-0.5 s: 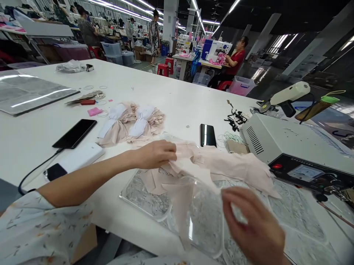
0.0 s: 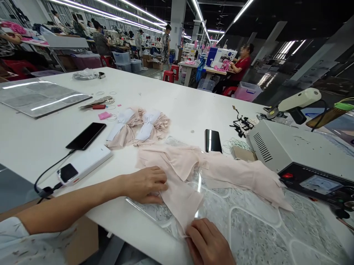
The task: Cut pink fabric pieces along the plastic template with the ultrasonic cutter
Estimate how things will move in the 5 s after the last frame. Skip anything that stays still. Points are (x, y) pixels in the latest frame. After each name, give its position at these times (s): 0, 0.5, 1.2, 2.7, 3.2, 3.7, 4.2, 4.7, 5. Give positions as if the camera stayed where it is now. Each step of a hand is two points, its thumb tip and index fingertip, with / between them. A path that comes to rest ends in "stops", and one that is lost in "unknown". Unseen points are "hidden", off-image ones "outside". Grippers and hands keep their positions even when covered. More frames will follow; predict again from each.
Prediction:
pale pink fabric piece: (178, 197) (190, 201) (180, 174) (176, 163) (171, 161) (166, 153) stops
pale pink fabric piece: (241, 175) (241, 175) (241, 175) (241, 175) (241, 175) (223, 174) (242, 176) (237, 167) (222, 195)
left hand: (163, 204)/(166, 193) (168, 180)/(169, 184) (171, 177)/(168, 175) (163, 148)/(164, 149) (168, 147)/(168, 150) (213, 175)/(210, 178) (215, 179)/(212, 177) (220, 172)/(216, 173) (195, 209)/(193, 211)
right hand: (193, 232)/(187, 234) (220, 186)/(219, 199) (199, 153)/(196, 158) (199, 155)/(199, 163) (217, 158)/(215, 157) unknown

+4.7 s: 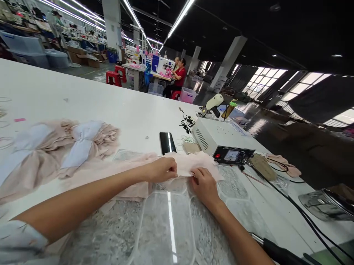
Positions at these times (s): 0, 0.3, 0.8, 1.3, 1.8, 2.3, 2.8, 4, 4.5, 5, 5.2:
pale pink fabric piece: (188, 165) (179, 199) (176, 220) (165, 237) (164, 238) (166, 241) stops
black handheld ultrasonic cutter: (282, 255) (282, 255) (282, 255) (282, 255) (282, 255) (282, 255) (282, 255) hidden (323, 252) (318, 245) (315, 241)
left hand: (176, 175)/(173, 178) (158, 228)/(156, 232) (172, 231)/(177, 234) (209, 231)/(221, 234) (207, 236)/(217, 237) (212, 246)/(221, 239) (213, 246)/(221, 237) (210, 244)/(218, 238) (212, 242)/(219, 238) (212, 239)/(219, 238) (213, 239)/(219, 238)
right hand: (189, 175)/(190, 167) (209, 207)/(204, 204) (212, 214)/(207, 216) (258, 256)/outside (238, 232)/(231, 226) (242, 246)/(232, 235) (243, 247)/(234, 236) unknown

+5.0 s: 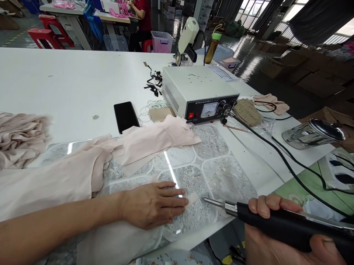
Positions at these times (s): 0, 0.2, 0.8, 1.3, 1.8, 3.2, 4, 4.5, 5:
pale pink fabric piece: (127, 236) (127, 236) (127, 235) (128, 236) (128, 237) (125, 239) (119, 241) (133, 231) (151, 217)
black handheld ultrasonic cutter: (296, 230) (294, 229) (291, 226) (285, 221) (285, 226) (283, 236) (292, 245) (304, 225) (308, 202)
left hand: (175, 222)/(186, 213) (175, 221)/(185, 213) (175, 220)/(186, 213) (175, 220)/(185, 213) (174, 219)/(185, 214) (173, 220)/(183, 216) (172, 220)/(182, 216) (179, 207)/(188, 199) (186, 194)/(188, 189)
right hand: (312, 227)/(284, 208) (306, 226)/(278, 206) (296, 228)/(275, 210) (288, 224)/(270, 203) (290, 226)/(271, 206) (284, 235)/(262, 216) (295, 246)/(271, 222) (277, 210)/(266, 197) (278, 188)/(267, 179)

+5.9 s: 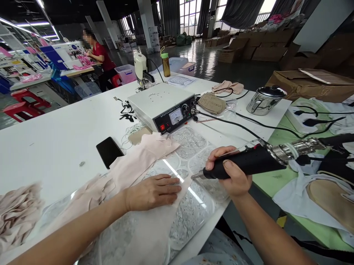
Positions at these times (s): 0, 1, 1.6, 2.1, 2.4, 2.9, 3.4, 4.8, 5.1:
black handheld ultrasonic cutter: (243, 163) (244, 163) (243, 160) (241, 160) (241, 159) (239, 161) (239, 163) (230, 179) (227, 184)
left hand: (173, 202)/(176, 200) (177, 205)/(178, 197) (174, 207)/(182, 199) (175, 204)/(175, 198) (176, 206)/(176, 199) (176, 205)/(176, 199) (175, 207)/(177, 200) (177, 211)/(178, 204) (177, 211)/(179, 204)
right hand: (225, 160)/(218, 157) (224, 160)/(218, 156) (224, 157)/(218, 155) (223, 158)/(217, 154) (222, 158)/(216, 154) (221, 160)/(214, 156) (224, 162)/(216, 157) (215, 178)/(208, 174) (215, 185)/(206, 176)

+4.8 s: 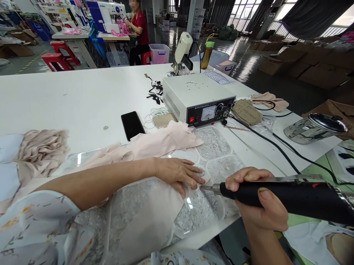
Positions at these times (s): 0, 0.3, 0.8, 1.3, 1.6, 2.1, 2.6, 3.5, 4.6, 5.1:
pale pink fabric piece: (159, 209) (159, 209) (158, 211) (159, 212) (159, 211) (158, 211) (158, 214) (169, 224) (181, 215) (184, 209)
black handheld ultrasonic cutter: (285, 197) (281, 201) (277, 203) (274, 207) (274, 210) (268, 210) (293, 209) (349, 238) (275, 191) (273, 189)
left hand: (190, 202)/(189, 195) (188, 201)/(191, 196) (188, 202)/(191, 196) (186, 200)/(190, 197) (184, 199)/(191, 196) (183, 199)/(191, 195) (187, 196)/(193, 188) (187, 219)/(193, 211) (183, 199)/(187, 201) (183, 199)/(182, 200)
right hand: (262, 189)/(249, 182) (262, 196)/(247, 184) (258, 198)/(244, 188) (249, 201)/(238, 191) (254, 204)/(239, 194) (247, 205)/(235, 193) (278, 202)/(264, 189) (322, 227)/(301, 206) (267, 184)/(254, 175) (268, 184)/(252, 174)

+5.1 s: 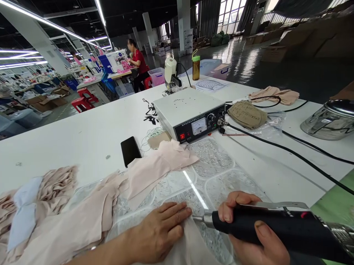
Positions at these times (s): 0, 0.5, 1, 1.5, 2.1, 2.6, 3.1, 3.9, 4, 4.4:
black handheld ultrasonic cutter: (268, 228) (267, 228) (273, 228) (255, 222) (249, 220) (254, 214) (254, 204) (252, 205) (251, 206) (273, 216)
right hand: (261, 221)/(241, 205) (265, 223)/(245, 208) (270, 225)/(250, 205) (252, 217)/(241, 204) (247, 216)/(236, 209) (245, 206)/(235, 198) (244, 194)/(234, 188) (244, 197)/(233, 190) (242, 197)/(233, 191) (259, 207)/(246, 198)

